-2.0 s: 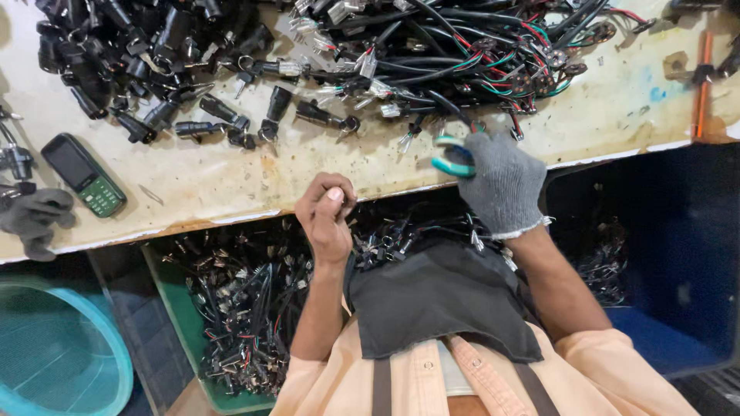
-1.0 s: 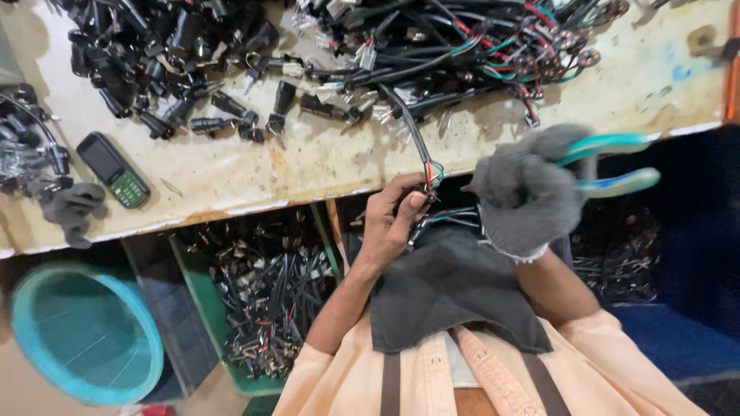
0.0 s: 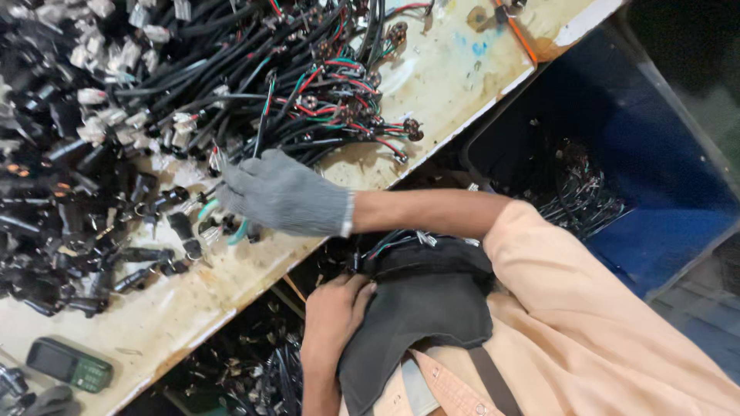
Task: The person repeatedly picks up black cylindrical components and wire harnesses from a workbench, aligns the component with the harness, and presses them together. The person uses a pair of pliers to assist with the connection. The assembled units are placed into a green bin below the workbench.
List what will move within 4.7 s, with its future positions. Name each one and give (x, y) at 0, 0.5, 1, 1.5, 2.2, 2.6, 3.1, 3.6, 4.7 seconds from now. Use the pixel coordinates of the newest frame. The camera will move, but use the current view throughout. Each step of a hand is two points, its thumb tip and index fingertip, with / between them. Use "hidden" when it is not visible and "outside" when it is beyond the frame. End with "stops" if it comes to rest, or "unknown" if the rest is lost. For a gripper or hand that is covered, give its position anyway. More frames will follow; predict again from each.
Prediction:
teal-handled pliers: (225, 215) (249, 208) stops
red-handled brush: hidden hidden hidden (400, 4) outside outside outside (323, 12) (411, 71)
left hand: (364, 284)/(359, 279) (270, 242)/(264, 235) (208, 68)/(168, 41) (206, 74)/(171, 48) (206, 74)/(170, 49) (208, 76)/(172, 51) (206, 76)/(171, 51) (204, 77)/(170, 52) (199, 77)/(165, 51)
right hand: (255, 201)/(227, 181) outside unknown

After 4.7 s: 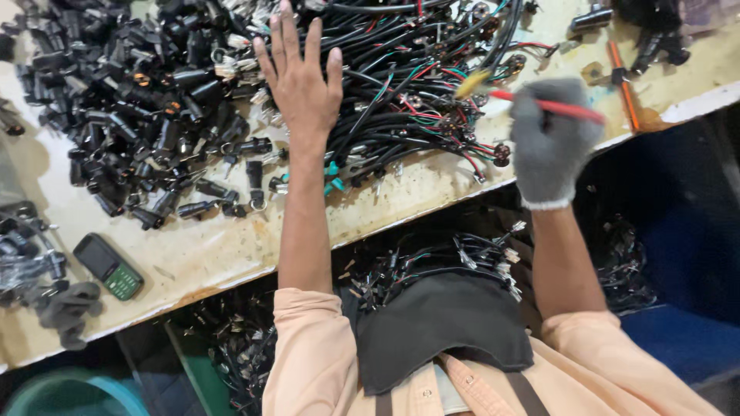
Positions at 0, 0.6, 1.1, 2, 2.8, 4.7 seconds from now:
red-handled brush: (534, 103) (533, 118) (576, 111) (527, 145) (624, 174) hidden
right hand: (515, 95)/(518, 101) (532, 112)/(535, 115) (563, 100)/(563, 101) (516, 140)/(520, 148) (609, 149)/(610, 160) unknown

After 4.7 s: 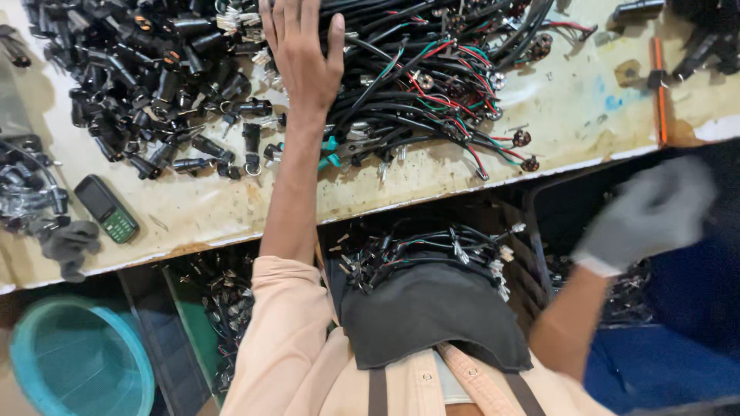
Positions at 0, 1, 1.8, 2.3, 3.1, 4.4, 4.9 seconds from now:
black cylindrical key switch: hidden hidden hidden hidden hidden (213, 157) (358, 235)
black wire harness: hidden (356, 75) (202, 127) outside hidden outside outside
black wire harness: hidden hidden hidden hidden (373, 145) (382, 146) (316, 191)
left hand: (344, 23)/outside (356, 98)/(348, 89) (245, 118)/(230, 110) (66, 127)/(43, 119) (218, 109)/(190, 102) (228, 161)/(237, 138) (363, 231)/(378, 216)

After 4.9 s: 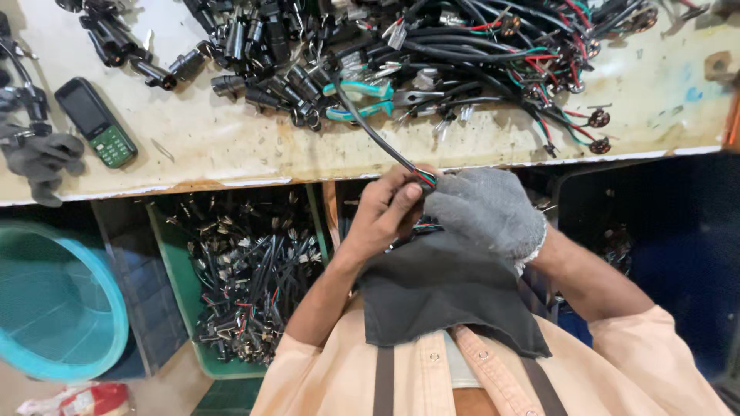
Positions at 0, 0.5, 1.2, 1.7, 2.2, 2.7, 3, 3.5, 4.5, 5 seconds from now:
teal-handled pliers: (368, 101) (368, 101) (369, 101) (499, 76) (478, 22) (468, 139) (471, 123) (470, 161) (526, 73) (469, 161)
black cylindrical key switch: hidden hidden hidden hidden (340, 83) (399, 180) (390, 162) (425, 188) hidden hidden
black wire harness: (376, 136) (379, 134) (389, 200) (438, 208) hidden hidden hidden hidden hidden hidden
black wire harness: hidden hidden hidden hidden hidden (428, 95) (417, 83) (396, 125) hidden hidden
left hand: (421, 188)/(435, 175) (431, 202)/(421, 175) (402, 211)/(429, 178) (368, 192)/(364, 167) (357, 83)/(327, 75) (408, 179)/(408, 170) (417, 169)/(410, 163) (438, 191)/(438, 176) (487, 254)/(503, 221) (469, 224)/(474, 234)
right hand: (445, 206)/(442, 200) (442, 185)/(438, 172) (416, 128)/(413, 105) (470, 58)/(481, 36) (504, 31)/(504, 7) (485, 146)/(487, 124) (483, 127)/(488, 111) (450, 182)/(451, 175) (550, 62)/(557, 40) (472, 147)/(481, 129)

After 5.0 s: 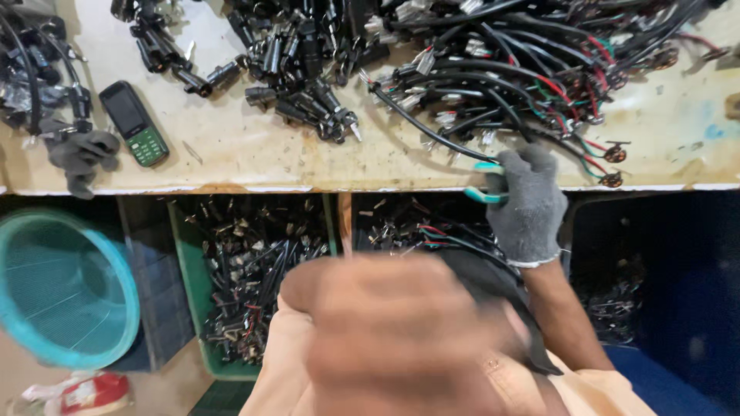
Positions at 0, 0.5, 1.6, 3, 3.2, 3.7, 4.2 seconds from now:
teal-handled pliers: (486, 183) (470, 177) (595, 209) (473, 161) (486, 166) (464, 264) (606, 208)
black cylindrical key switch: hidden (348, 31) (438, 223) hidden hidden hidden hidden
black cylindrical key switch: hidden hidden hidden hidden (387, 65) (443, 213) (451, 223)
black wire harness: (428, 131) (425, 128) (403, 176) hidden hidden hidden hidden
black wire harness: hidden hidden hidden (457, 97) (462, 101) (441, 143) (444, 154)
left hand: (490, 247)/(495, 257) (370, 45)/(340, 30) (459, 233)/(458, 205) (386, 74)/(369, 44) (391, 76)/(377, 51) (454, 214)/(460, 195) (458, 228)/(458, 205)
right hand: (490, 170)/(500, 154) (497, 175)/(498, 158) (506, 204)/(507, 204) (491, 169)/(492, 145) (486, 166)/(502, 145) (462, 241)/(459, 226) (536, 205)/(534, 220)

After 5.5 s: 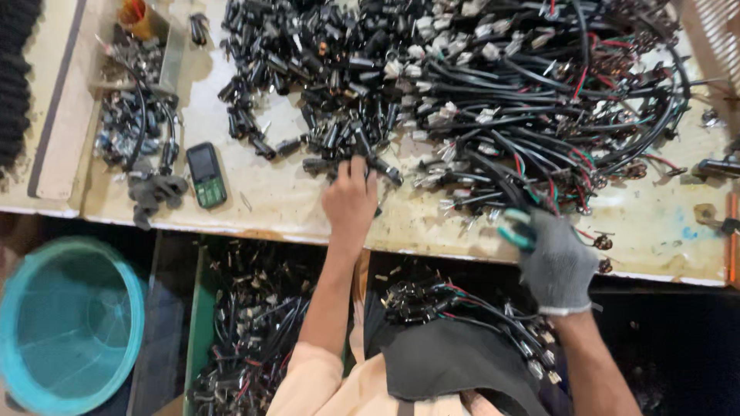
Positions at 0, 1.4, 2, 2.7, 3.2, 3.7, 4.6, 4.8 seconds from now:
teal-handled pliers: (517, 229) (524, 248) (479, 301) (570, 229) (490, 262) (569, 226) (560, 280) (559, 225)
black cylindrical key switch: hidden (425, 247) (450, 286) hidden hidden hidden hidden hidden
black cylindrical key switch: hidden hidden hidden hidden hidden (430, 226) (444, 285) (462, 296)
black wire harness: hidden (502, 194) (440, 227) (467, 250) hidden hidden hidden hidden
black wire harness: hidden hidden hidden hidden (465, 202) (483, 191) (408, 250) (425, 260)
left hand: (374, 177)/(361, 164) (435, 254)/(442, 241) (468, 287)/(470, 277) (470, 321)/(485, 281) (394, 167)/(370, 141) (423, 228)/(433, 213) (463, 286)/(466, 271) (474, 312)/(481, 270)
right hand: (524, 227)/(536, 218) (535, 253)/(541, 243) (472, 294)/(477, 283) (540, 228)/(544, 226) (505, 260)/(506, 245) (512, 252)/(517, 245) (516, 272)/(516, 283) (516, 247)/(522, 248)

